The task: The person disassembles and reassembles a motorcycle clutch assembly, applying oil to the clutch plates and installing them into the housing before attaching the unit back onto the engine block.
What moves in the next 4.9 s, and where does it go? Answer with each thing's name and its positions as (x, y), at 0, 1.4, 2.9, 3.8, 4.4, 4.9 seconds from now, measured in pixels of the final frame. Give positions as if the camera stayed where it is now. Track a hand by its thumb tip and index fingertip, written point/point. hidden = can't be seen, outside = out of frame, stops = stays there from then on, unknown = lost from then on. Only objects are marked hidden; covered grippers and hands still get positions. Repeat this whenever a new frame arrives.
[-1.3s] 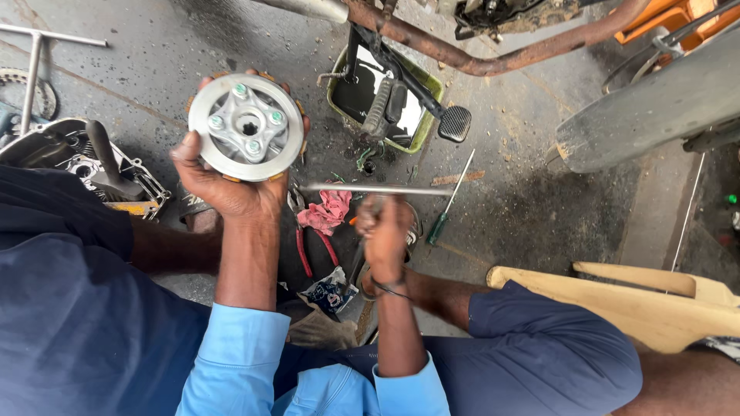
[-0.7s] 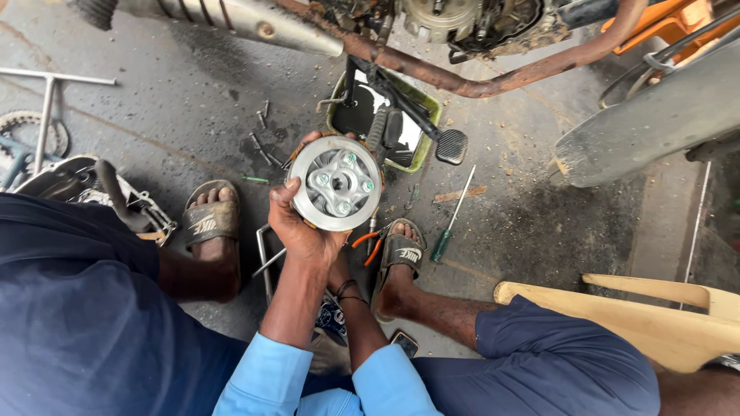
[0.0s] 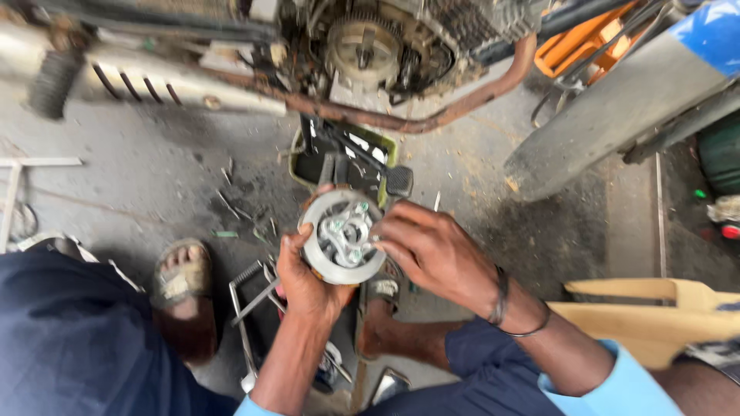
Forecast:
round metal clutch assembly: (343, 237) (343, 236) (351, 240) (370, 253) (368, 251) (348, 257)
four-lobed clutch lifter plate: (353, 232) (352, 232) (358, 239) (377, 253) (376, 251) (349, 256)
green-headed clutch bolt: (375, 237) (377, 236) (382, 241) (407, 224) hidden hidden
green-headed clutch bolt: (362, 208) (358, 208) (362, 214) (389, 225) (381, 227) hidden
green-headed clutch bolt: (335, 226) (330, 228) (336, 235) (357, 249) (356, 244) hidden
green-headed clutch bolt: (354, 254) (351, 258) (357, 265) (375, 280) (374, 277) hidden
left hand: (303, 231)/(329, 188) (303, 233)/(324, 186) (312, 241)/(337, 189) (334, 251)/(357, 202) (333, 249)/(355, 200) (329, 244)/(347, 208)
right hand: (381, 246)/(373, 234) (377, 256)/(385, 221) (379, 261)/(391, 239) (382, 235)/(391, 221) (400, 223)/(397, 220) (351, 253)/(366, 233)

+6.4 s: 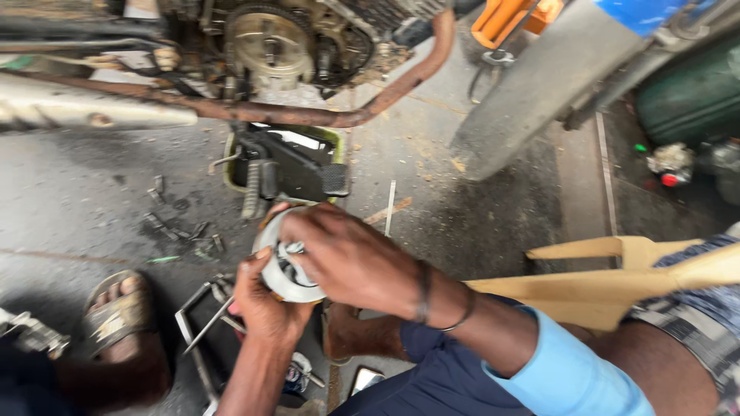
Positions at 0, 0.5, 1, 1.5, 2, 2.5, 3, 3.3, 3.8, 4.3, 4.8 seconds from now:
round metal clutch assembly: (291, 257) (296, 251) (298, 252) (291, 250) (275, 248) (280, 247) (278, 249) (270, 250) (167, 251) (170, 248) (200, 251)
four-lobed clutch lifter plate: (297, 259) (266, 259) (259, 263) (251, 262) (236, 269) (247, 264) (232, 272) (207, 285) (101, 283) (59, 285) (111, 279)
green-headed clutch bolt: hidden (277, 247) (333, 224) hidden hidden hidden hidden hidden hidden hidden hidden
green-headed clutch bolt: hidden hidden (311, 273) (301, 270) (289, 267) (289, 265) (289, 263) (301, 249) hidden hidden hidden
left hand: (267, 252)/(285, 205) (268, 249)/(282, 206) (260, 252)/(279, 204) (255, 252)/(271, 203) (236, 250)/(256, 197) (240, 253)/(257, 198) (235, 255)/(261, 201) (227, 256)/(252, 200) (105, 275)/(132, 204) (103, 271)/(132, 198) (135, 264)/(168, 197)
right hand: (293, 260)/(288, 229) (287, 271)/(289, 228) (327, 212)/(321, 227) (295, 276)/(322, 263) (286, 279)/(305, 259) (295, 287)/(293, 265) (277, 279)/(294, 253) (284, 266)/(291, 255) (287, 280)/(294, 284) (259, 291)/(259, 278) (305, 211)/(300, 208)

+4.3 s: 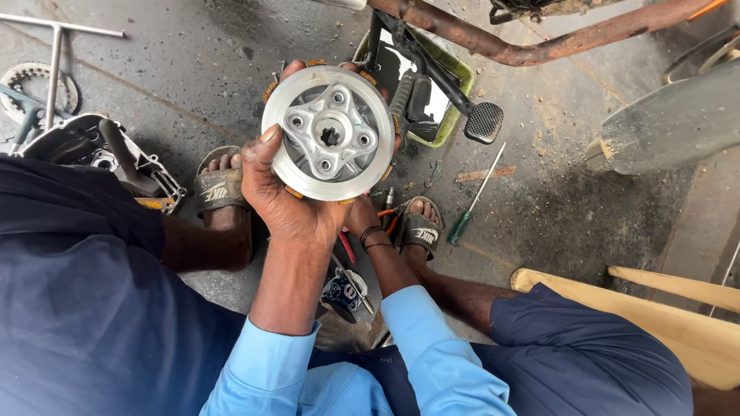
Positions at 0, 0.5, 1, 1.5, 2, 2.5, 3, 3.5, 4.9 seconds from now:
round metal clutch assembly: (328, 133) (358, 147) (360, 163) (331, 228) (357, 145) (337, 155) (343, 162) (361, 173) (371, 176)
four-lobed clutch lifter plate: (331, 132) (401, 144) (460, 170) (430, 225) (387, 195) (334, 236) (348, 248) stops
steel clutch coil spring: hidden hidden hidden (351, 234) (385, 145) (367, 156) (369, 165) (387, 176) (434, 168)
steel clutch coil spring: hidden hidden hidden hidden (359, 170) (338, 182) (346, 186) (364, 195) hidden
steel clutch coil spring: hidden hidden hidden (334, 212) (361, 117) (342, 126) (350, 139) (375, 150) (384, 155)
steel clutch coil spring: hidden hidden hidden (310, 228) (333, 138) (312, 150) (325, 155) (347, 165) (362, 171)
left hand: (271, 136)/(300, 63) (306, 138)/(335, 74) (333, 154)/(356, 101) (295, 193)/(312, 159) (300, 146)/(331, 84) (281, 157)/(309, 95) (301, 155)/(322, 104) (326, 166)/(351, 118) (348, 172)/(358, 119)
right hand: (331, 205)/(333, 193) (416, 140)/(412, 134) (364, 196)/(395, 103) (379, 241)/(379, 199) (363, 201)/(375, 175) (317, 245)/(343, 201) (378, 183)/(381, 185) (381, 192)/(383, 158) (413, 151)/(412, 145)

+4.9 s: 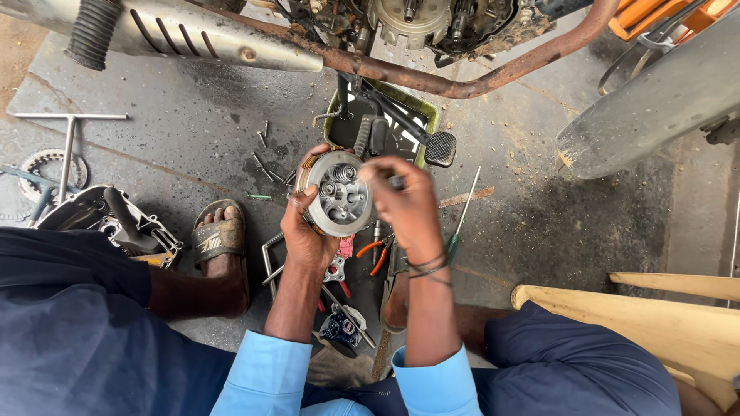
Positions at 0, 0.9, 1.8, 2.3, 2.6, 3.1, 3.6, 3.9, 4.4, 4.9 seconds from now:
round metal clutch assembly: (336, 193) (333, 194) (316, 187) (316, 185) (318, 185) (319, 183) (325, 189) (325, 193) (346, 199) (356, 194)
left hand: (313, 190)/(323, 147) (314, 187)/(320, 149) (289, 181)/(294, 148) (293, 177)/(296, 145) (293, 178)/(298, 144) (294, 179)/(300, 145) (293, 186)/(309, 141) (299, 201)/(315, 138) (341, 224)/(357, 156) (351, 226)/(363, 151)
right hand: (374, 169)/(373, 165) (327, 201)/(333, 174) (341, 249)/(342, 236) (341, 247)/(342, 228) (340, 244)/(335, 229) (370, 218)/(369, 211) (366, 199)/(364, 196) (383, 170)/(382, 175) (362, 192)/(364, 192) (373, 190)/(374, 183)

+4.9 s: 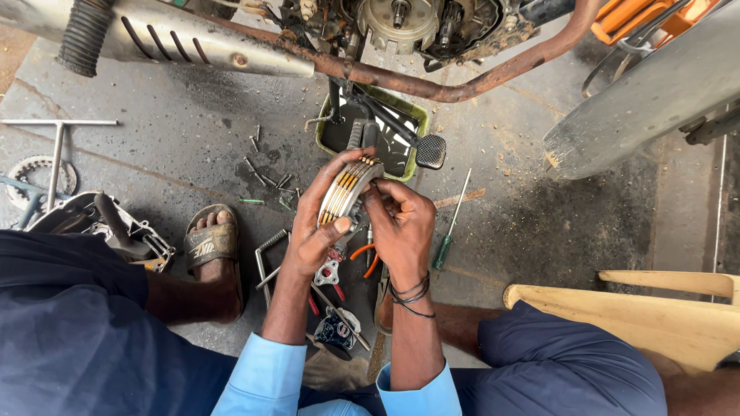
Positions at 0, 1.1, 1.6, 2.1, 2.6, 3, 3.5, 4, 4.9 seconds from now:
round metal clutch assembly: (350, 194) (395, 165) (379, 171) (332, 185) (323, 174) (340, 179) (342, 177) (328, 166) (333, 169)
left hand: (346, 225)/(357, 152) (378, 208)/(390, 218) (356, 205)/(366, 200) (328, 192)/(327, 186) (315, 185)/(311, 178) (334, 189)/(331, 178) (333, 188)/(333, 179) (319, 175)/(322, 167) (321, 180)/(321, 170)
right hand: (366, 190)/(367, 183) (412, 168)/(414, 166) (401, 176)/(399, 171) (358, 186)/(357, 191) (322, 254)/(327, 245) (314, 250)/(320, 237) (312, 250)/(320, 246) (381, 205)/(378, 198) (401, 201)/(401, 183)

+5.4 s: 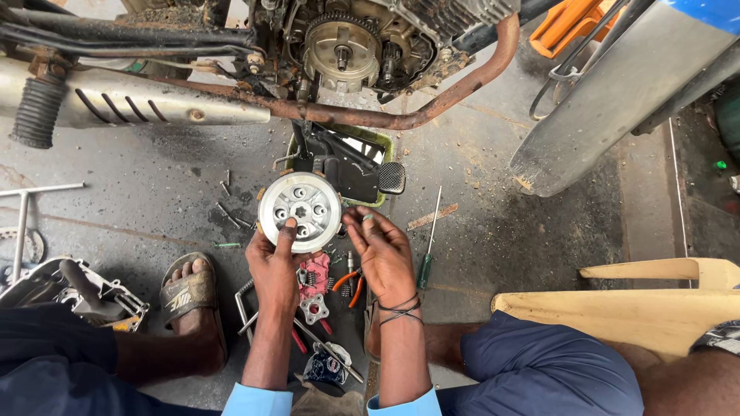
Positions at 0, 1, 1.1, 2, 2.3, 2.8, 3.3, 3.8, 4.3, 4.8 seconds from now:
round metal clutch assembly: (299, 213) (306, 210) (308, 210) (325, 215) (332, 212) (331, 215) (329, 216) (330, 218) (334, 218) (336, 219)
left hand: (290, 223)/(292, 213) (307, 223)/(299, 221) (308, 224)/(299, 224) (327, 229)/(315, 226) (331, 228)/(319, 232) (332, 229)/(320, 235) (330, 231)/(317, 238) (332, 230)/(321, 231) (336, 233)/(320, 239) (337, 233)/(320, 242)
right hand: (367, 226)/(361, 213) (326, 242)/(323, 227) (328, 240)/(327, 225) (341, 243)/(346, 235) (348, 232)/(359, 248) (348, 237)/(357, 247) (346, 231)/(349, 252) (345, 236)/(353, 249) (354, 231)/(356, 252) (352, 232)/(350, 251)

